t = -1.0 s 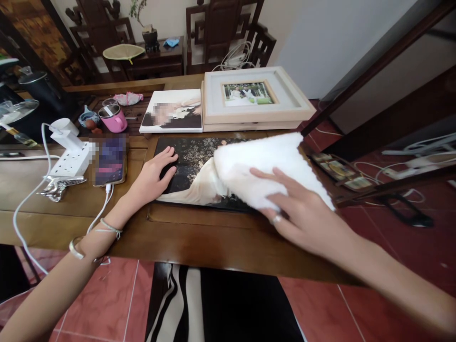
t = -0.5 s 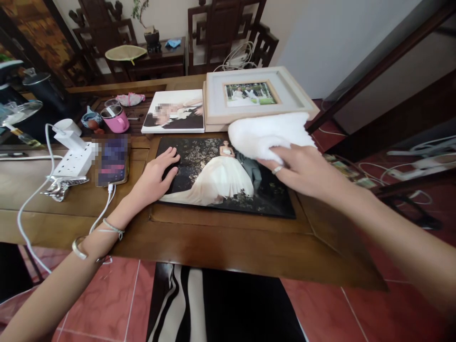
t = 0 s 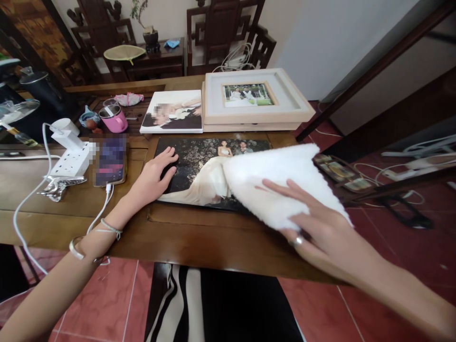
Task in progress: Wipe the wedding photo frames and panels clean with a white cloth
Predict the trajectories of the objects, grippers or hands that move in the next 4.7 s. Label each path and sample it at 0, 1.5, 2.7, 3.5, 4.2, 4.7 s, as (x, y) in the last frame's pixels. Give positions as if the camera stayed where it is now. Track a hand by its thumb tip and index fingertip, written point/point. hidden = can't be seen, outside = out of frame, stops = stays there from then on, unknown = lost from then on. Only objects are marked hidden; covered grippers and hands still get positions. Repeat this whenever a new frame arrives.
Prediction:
white cleaning cloth: (281, 183) (276, 174) (267, 163) (262, 157) (257, 161) (254, 186)
left hand: (176, 169)/(181, 158) (183, 178)/(187, 167) unknown
right hand: (281, 222)/(289, 237) (273, 207)/(271, 214) (257, 192)/(249, 194) (249, 182)/(240, 180) (250, 191)/(241, 190) (253, 223)/(249, 230)

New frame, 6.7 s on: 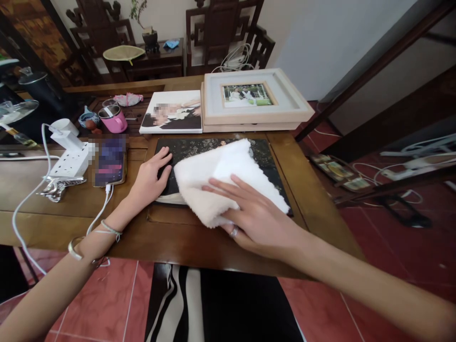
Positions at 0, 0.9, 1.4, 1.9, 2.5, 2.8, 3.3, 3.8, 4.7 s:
white cleaning cloth: (225, 179) (227, 176) (206, 162) (228, 158) (208, 144) (246, 148) (238, 184) (252, 147) (254, 147)
left hand: (172, 167)/(177, 155) (172, 169)/(179, 156) (169, 157)/(176, 146) (178, 172)/(182, 160) (185, 179)/(191, 168) unknown
right hand: (225, 217)/(212, 217) (226, 213)/(212, 214) (198, 197)/(189, 193) (222, 183)/(212, 185) (192, 161)/(186, 161) (234, 167)/(232, 174) (242, 220)/(241, 234) (241, 172)/(239, 174) (251, 171)/(255, 179)

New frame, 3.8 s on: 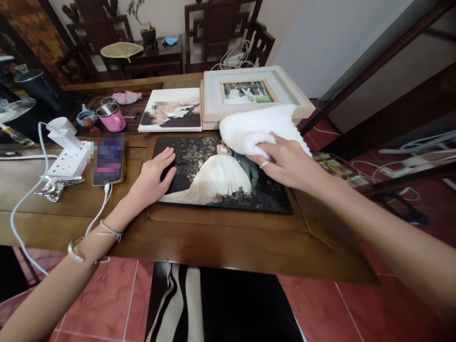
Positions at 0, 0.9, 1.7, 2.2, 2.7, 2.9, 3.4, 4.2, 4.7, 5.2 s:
white cleaning cloth: (262, 131) (264, 131) (265, 139) (272, 151) (266, 143) (261, 130) (273, 172) (268, 154) (262, 142) (259, 154)
left hand: (176, 169)/(181, 156) (171, 169)/(176, 156) (162, 163)/(166, 150) (170, 156)/(175, 145) (175, 161)/(179, 149) (177, 168)/(180, 155) (178, 150)/(181, 139) (181, 155)/(185, 144) (183, 162)/(186, 149) (184, 155)/(187, 144)
right hand: (252, 156)/(248, 159) (261, 155)/(264, 164) (269, 169)/(285, 181) (270, 183)/(279, 195) (261, 173)/(260, 180) (254, 155)/(252, 160) (269, 209)/(279, 225) (256, 188)/(254, 196) (246, 168)/(239, 168) (248, 186)/(245, 193)

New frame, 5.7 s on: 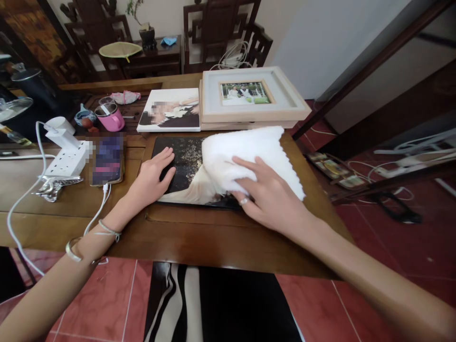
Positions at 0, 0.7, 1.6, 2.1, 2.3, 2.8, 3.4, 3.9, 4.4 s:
white cleaning cloth: (248, 161) (240, 171) (233, 174) (237, 150) (233, 150) (227, 164) (221, 164) (235, 152) (200, 183)
right hand: (236, 189)/(230, 190) (232, 209)/(228, 217) (222, 209)/(214, 210) (222, 174)/(213, 170) (217, 178)/(207, 171) (222, 199)/(210, 199) (211, 201)/(202, 201) (220, 178)/(210, 175) (201, 228)/(187, 223)

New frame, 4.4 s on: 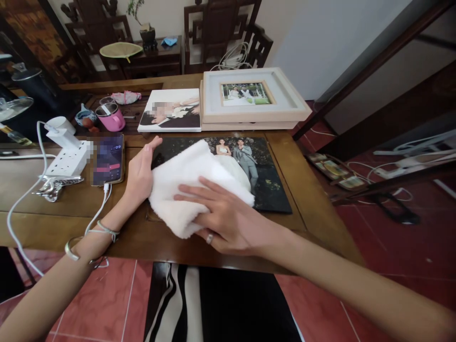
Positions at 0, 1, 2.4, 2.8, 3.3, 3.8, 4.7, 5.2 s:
white cleaning cloth: (196, 184) (210, 146) (253, 157) (247, 170) (251, 156) (250, 167) (252, 185) (250, 154)
left hand: (149, 146)/(164, 140) (178, 176)/(183, 164) (163, 176)/(167, 163) (161, 169)/(165, 157) (155, 174)/(160, 160) (159, 168)/(163, 156) (159, 164)/(163, 152) (167, 178)/(172, 165)
right hand: (196, 227)/(183, 223) (197, 160)/(192, 163) (239, 181)/(241, 189) (243, 202)/(244, 213) (238, 188)/(237, 193) (247, 200)/(255, 214) (255, 224)/(255, 236) (236, 178)/(236, 184)

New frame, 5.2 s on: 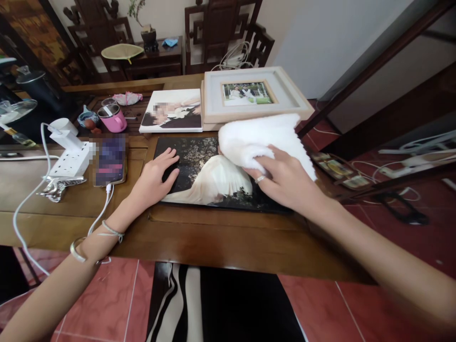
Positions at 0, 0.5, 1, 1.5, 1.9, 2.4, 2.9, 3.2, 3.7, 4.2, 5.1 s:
white cleaning cloth: (264, 144) (258, 163) (258, 151) (253, 155) (254, 150) (246, 153) (246, 152) (239, 164) (240, 142) (238, 163) (225, 169)
left hand: (179, 170)/(183, 158) (173, 154)/(177, 144) (179, 164)/(182, 153) (181, 163)/(183, 152) (185, 165)/(187, 154) (182, 164)/(184, 153) (183, 163)/(186, 151) (184, 158)/(187, 148) (189, 171)/(191, 159) (185, 160)/(188, 149) (173, 140)/(182, 136)
right hand: (249, 169)/(248, 176) (254, 200)/(255, 212) (246, 180)/(243, 188) (241, 185)/(236, 188) (238, 178)/(232, 179) (239, 185)/(231, 188) (234, 187)/(225, 188) (234, 201)/(222, 203) (223, 167)/(214, 161) (234, 200)/(222, 201) (234, 208)/(219, 209)

